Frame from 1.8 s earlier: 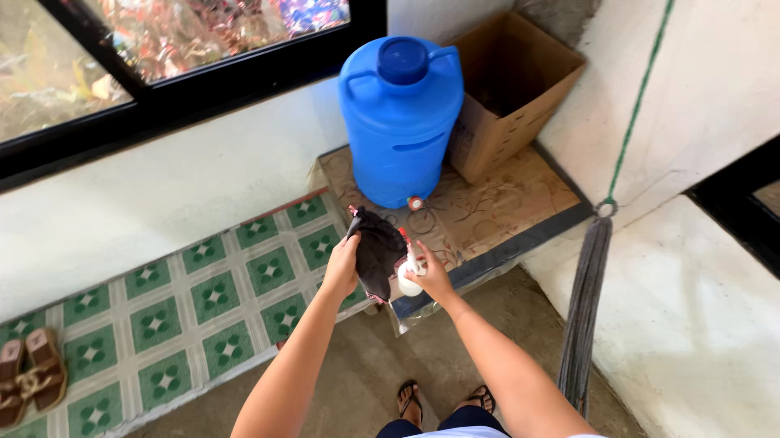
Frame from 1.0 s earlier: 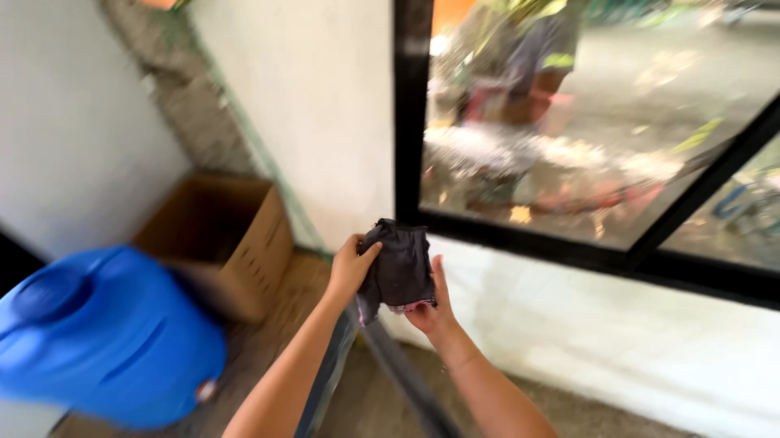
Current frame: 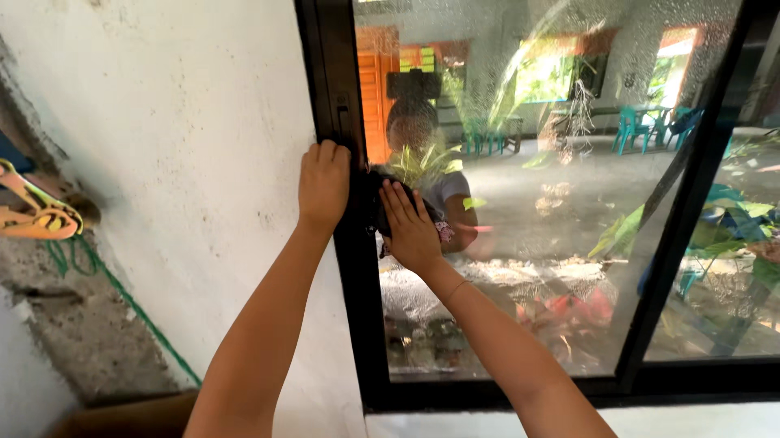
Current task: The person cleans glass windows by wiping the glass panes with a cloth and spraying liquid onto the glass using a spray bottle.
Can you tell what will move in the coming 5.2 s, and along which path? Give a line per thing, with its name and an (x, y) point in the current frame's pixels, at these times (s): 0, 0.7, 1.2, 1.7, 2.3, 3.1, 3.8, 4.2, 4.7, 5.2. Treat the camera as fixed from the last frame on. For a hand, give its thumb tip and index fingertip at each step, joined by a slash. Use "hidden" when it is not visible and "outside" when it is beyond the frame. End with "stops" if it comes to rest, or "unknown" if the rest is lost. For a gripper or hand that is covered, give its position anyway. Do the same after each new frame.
dark cloth with pink pattern: (400, 204) (419, 38) (413, 10) outside outside (391, 21) (385, 18) outside outside outside
left hand: (342, 162)/(345, 155) (377, 82)/(384, 62) (398, 38)/outside (438, 14)/outside (379, 73)/(377, 42) (341, 157)/(339, 155) (341, 160)/(339, 156) (425, 64)/(422, 3) (533, 58)/outside (595, 56)/outside
right hand: (382, 235)/(382, 189) (395, 68)/(405, 4) (381, 25)/outside outside outside (370, 20)/outside (360, 39)/outside outside outside outside

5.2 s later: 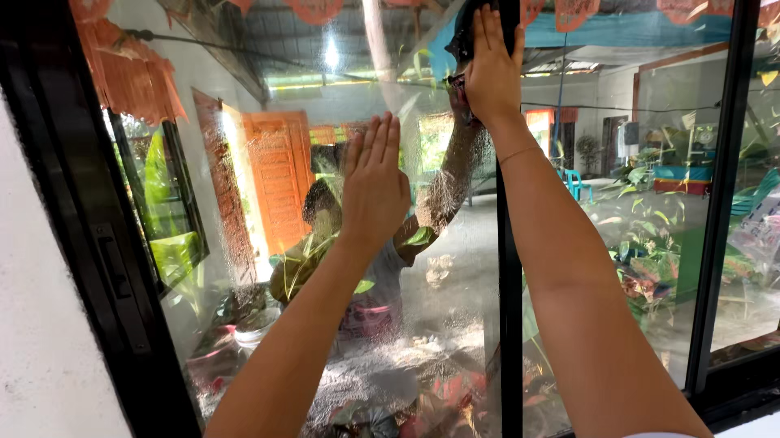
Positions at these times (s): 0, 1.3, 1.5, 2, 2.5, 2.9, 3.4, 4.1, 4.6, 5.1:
dark cloth with pink pattern: (473, 49) (201, 126) (185, 145) (244, 137) (452, 96) (510, 115) (489, 142) (233, 160) (209, 230) (368, 215)
left hand: (394, 170)/(391, 116) (165, 232)/(132, 179) (156, 245)/(125, 194) (246, 233)/(222, 183) (341, 223)/(326, 177) (378, 233)/(365, 189) (351, 243)/(335, 195) (190, 268)/(171, 218) (192, 300)/(171, 253) (330, 293)/(322, 249)
right hand: (475, 59)/(480, 12) (198, 164)/(180, 112) (163, 183)/(166, 136) (260, 172)/(248, 129) (448, 132)/(456, 85) (508, 146)/(517, 105) (485, 178)/(491, 139) (217, 204)/(223, 161) (204, 283)/(197, 241) (361, 254)/(359, 216)

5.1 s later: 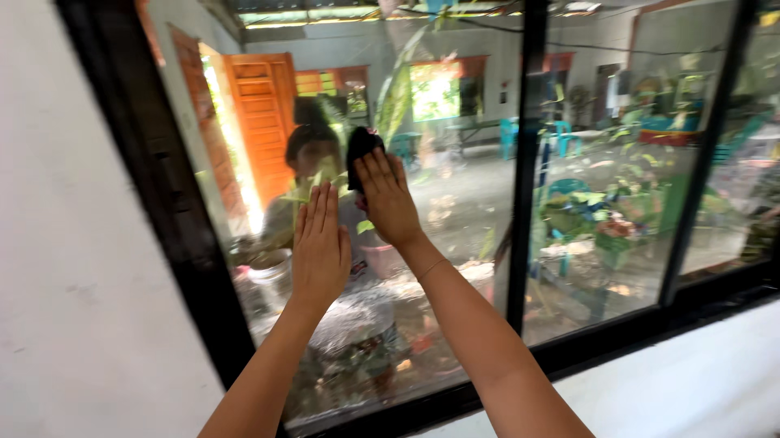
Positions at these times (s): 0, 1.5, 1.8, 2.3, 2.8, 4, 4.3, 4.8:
dark cloth with pink pattern: (366, 158) (342, 184) (222, 211) (233, 255) (336, 225) (473, 244) (389, 247) (233, 280)
left hand: (340, 225)/(331, 187) (274, 298)/(256, 257) (193, 327)/(169, 286) (235, 324)/(214, 285) (302, 316)/(284, 276) (359, 327)/(339, 287) (304, 345)/(281, 305) (180, 383)/(153, 342)
right hand: (360, 195)/(358, 158) (316, 224)/(335, 189) (212, 254)/(213, 212) (228, 295)/(225, 260) (340, 263)/(331, 233) (464, 272)/(470, 241) (382, 285)/(385, 251) (230, 316)/(226, 280)

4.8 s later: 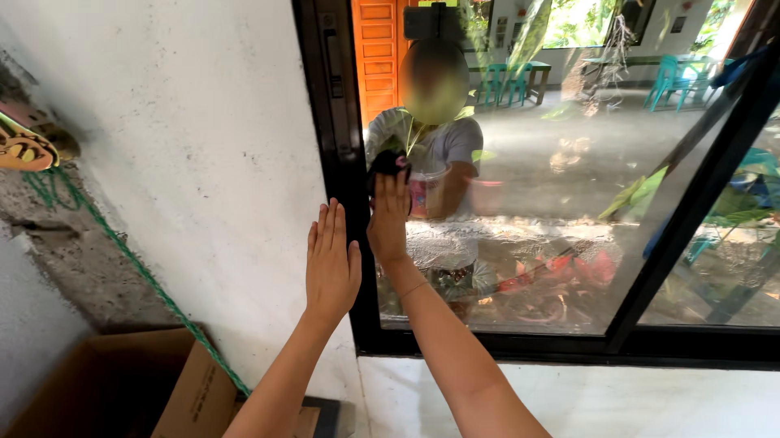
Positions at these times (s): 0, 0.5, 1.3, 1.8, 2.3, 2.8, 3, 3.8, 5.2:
dark cloth with pink pattern: (389, 173) (390, 213) (693, 189) (667, 251) (549, 230) (383, 224) (367, 235) (510, 278) (510, 309)
left hand: (352, 242)/(337, 205) (382, 244)/(369, 208) (511, 256)/(502, 217) (507, 272)/(499, 233) (429, 277)/(417, 238) (339, 275)/(327, 237) (323, 282)/(310, 246) (420, 304)/(413, 266) (400, 327)/(393, 290)
right hand: (380, 204)/(384, 171) (397, 237)/(392, 211) (661, 219)/(678, 188) (641, 271)/(661, 244) (531, 253)/(549, 224) (378, 246)/(381, 218) (361, 259)/(361, 230) (508, 301)/(505, 275) (497, 322)/(511, 308)

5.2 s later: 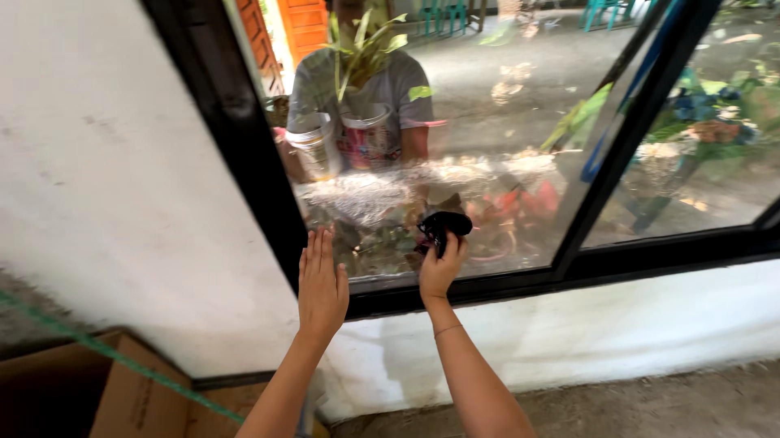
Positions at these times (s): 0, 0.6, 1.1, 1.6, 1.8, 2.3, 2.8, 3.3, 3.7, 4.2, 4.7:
dark cloth with pink pattern: (444, 229) (324, 238) (397, 236) (541, 216) (551, 226) (486, 254) (341, 254) (322, 276) (397, 271) (495, 255) (534, 266)
left hand: (339, 266)/(325, 231) (284, 284)/(265, 250) (339, 277)/(325, 243) (395, 277)/(382, 244) (410, 281)/(398, 248) (370, 289)/(357, 256) (295, 307)/(279, 273) (303, 309)/(288, 276) (341, 301)/(329, 268) (398, 302)/(388, 269) (402, 313)/(397, 281)
right hand: (433, 243)/(444, 228) (324, 257)/(325, 237) (405, 251)/(403, 233) (545, 230)/(552, 210) (552, 243)/(553, 225) (479, 262)/(488, 256) (342, 269)/(341, 248) (320, 295)/(320, 275) (403, 286)/(397, 267) (504, 272)/(496, 254) (530, 276)/(534, 260)

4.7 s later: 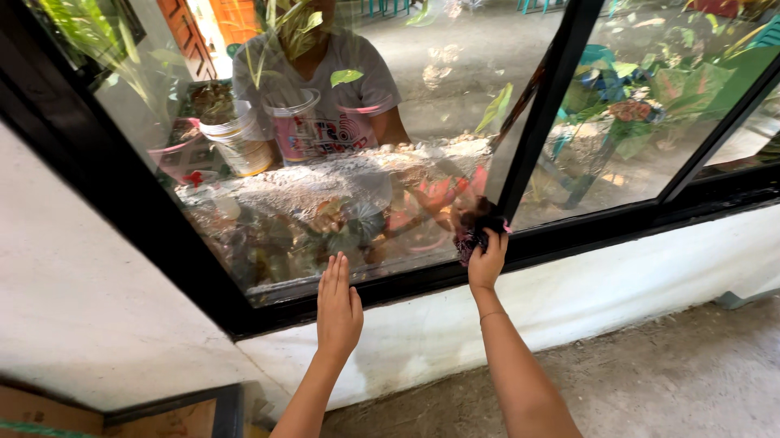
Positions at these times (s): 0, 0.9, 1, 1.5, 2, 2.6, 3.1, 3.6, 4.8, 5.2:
dark cloth with pink pattern: (485, 235) (312, 250) (290, 252) (314, 267) (431, 245) (465, 240) (438, 259) (346, 274) (280, 295) (386, 267)
left hand: (349, 288)/(342, 257) (256, 308)/(244, 278) (248, 312)/(236, 281) (262, 318)/(253, 287) (334, 308)/(329, 278) (337, 313)/(332, 283) (334, 319)/(328, 288) (291, 332)/(281, 301) (285, 334)/(276, 301) (335, 327)/(327, 296)
right hand: (481, 244)/(485, 229) (300, 265)/(310, 248) (288, 269)/(288, 250) (318, 276)/(316, 268) (437, 264)/(432, 241) (454, 253)/(464, 240) (428, 265)/(440, 255) (331, 281)/(344, 271) (287, 324)/(283, 315) (393, 290)/(386, 283)

